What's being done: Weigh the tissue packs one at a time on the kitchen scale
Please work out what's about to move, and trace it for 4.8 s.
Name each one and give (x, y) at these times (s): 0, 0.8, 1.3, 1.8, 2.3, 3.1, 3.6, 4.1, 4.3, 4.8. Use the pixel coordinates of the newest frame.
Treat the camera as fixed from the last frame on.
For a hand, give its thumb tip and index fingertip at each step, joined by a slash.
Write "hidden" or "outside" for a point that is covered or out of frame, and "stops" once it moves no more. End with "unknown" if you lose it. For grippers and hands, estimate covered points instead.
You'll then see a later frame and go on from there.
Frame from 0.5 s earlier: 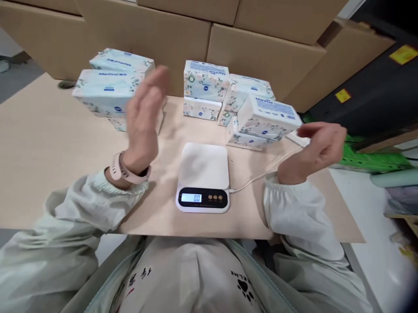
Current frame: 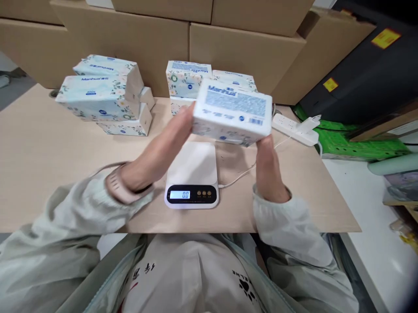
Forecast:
Manhua floral tissue pack: (233, 111) (193, 152) (193, 152) (193, 152) (193, 152) (113, 147) (104, 139) stops
Manhua floral tissue pack: (233, 127) (233, 127) (233, 127) (233, 127) (233, 127) (233, 127) (233, 127) (230, 125) (213, 128) (191, 151)
left hand: (194, 104)/(223, 101) (116, 153)/(148, 133) (119, 150)/(153, 136) (123, 154)/(159, 141) (129, 155)/(161, 144) (98, 160)/(99, 134) (99, 141)/(63, 111) (216, 102)/(228, 108) (165, 124)/(196, 127) (120, 139)/(152, 124)
right hand: (262, 144)/(251, 116) (273, 157)/(246, 151) (274, 156)/(248, 154) (273, 157)/(248, 157) (251, 159)/(246, 157) (133, 175)/(131, 141) (221, 129)/(215, 132) (263, 123)/(247, 117) (248, 147)/(240, 120) (252, 155)/(241, 139)

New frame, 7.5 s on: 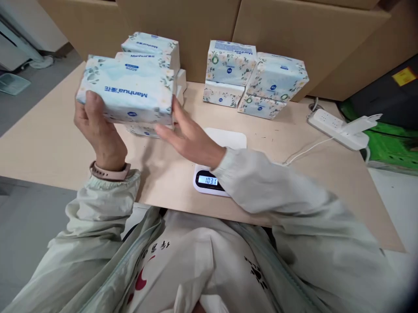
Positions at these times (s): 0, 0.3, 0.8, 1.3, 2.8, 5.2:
Manhua floral tissue pack: (278, 77) (278, 77) (278, 75) (242, 124) (222, 99) (222, 99)
left hand: (85, 91)/(92, 60) (107, 100)/(76, 61) (254, 61)/(258, 64) (206, 157)/(206, 133) (174, 135)/(194, 129) unknown
right hand: (148, 124)/(161, 88) (200, 113)/(194, 109) (317, 65)/(277, 72) (265, 154)/(270, 123) (301, 150)/(274, 140) unknown

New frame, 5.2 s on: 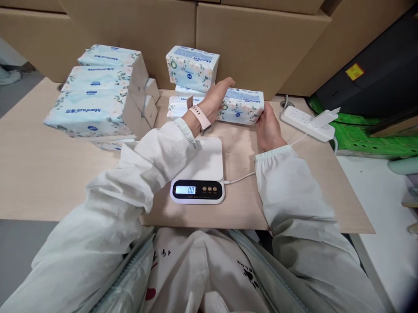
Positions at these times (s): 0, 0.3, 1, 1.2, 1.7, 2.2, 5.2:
Manhua floral tissue pack: hidden (237, 113) (186, 90) stops
Manhua floral tissue pack: (192, 69) (192, 69) (192, 69) (192, 69) (192, 69) (192, 69) (301, 66)

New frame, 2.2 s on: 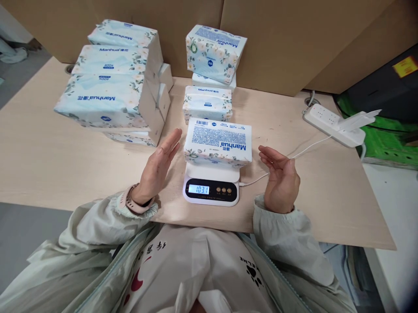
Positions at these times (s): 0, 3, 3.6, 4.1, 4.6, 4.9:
Manhua floral tissue pack: (215, 54) (352, 56) (265, 138) (218, 154) stops
left hand: (160, 146)/(181, 131) (356, 31)/(348, 45) (226, 142)/(254, 117) (162, 142)/(172, 119) (150, 138)/(173, 122) (154, 138)/(176, 125)

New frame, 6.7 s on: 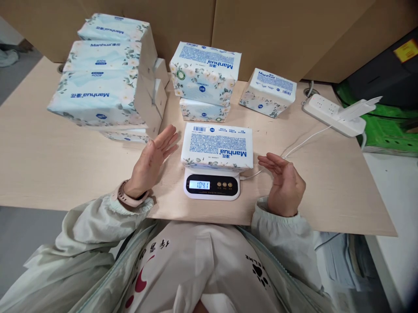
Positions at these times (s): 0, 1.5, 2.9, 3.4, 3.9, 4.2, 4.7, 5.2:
Manhua floral tissue pack: (217, 147) (217, 147) (209, 88) stops
Manhua floral tissue pack: (268, 93) (268, 93) (268, 93) (268, 93) (301, 70) (219, 140) stops
left hand: (148, 135)/(176, 125) (154, 149)/(171, 131) (194, 79)/(197, 82) (250, 48)/(255, 42) unknown
right hand: (291, 161)/(267, 157) (289, 163)/(269, 157) (224, 80)/(225, 73) (314, 72)/(303, 73) (349, 99)/(321, 71) (253, 159)/(246, 130) (307, 145)/(286, 129) (302, 145)/(278, 132)

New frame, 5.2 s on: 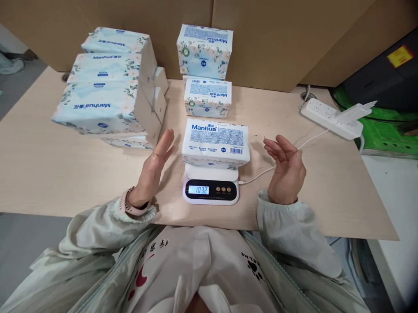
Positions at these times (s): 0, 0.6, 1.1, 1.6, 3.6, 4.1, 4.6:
Manhua floral tissue pack: (98, 109) (98, 109) (98, 109) (98, 109) (104, 111) (211, 148) (212, 145)
left hand: (153, 153)/(172, 130) (154, 154)/(171, 132) (153, 158)/(170, 133) (153, 157)/(171, 133) (11, 120)/(80, 88) (185, 170)/(181, 133) (156, 149)/(166, 131)
right hand: (297, 150)/(275, 138) (272, 153)/(266, 151) (266, 155)/(265, 150) (267, 154)/(265, 150) (131, 107)/(140, 104) (245, 177)/(238, 148) (276, 158)/(253, 153)

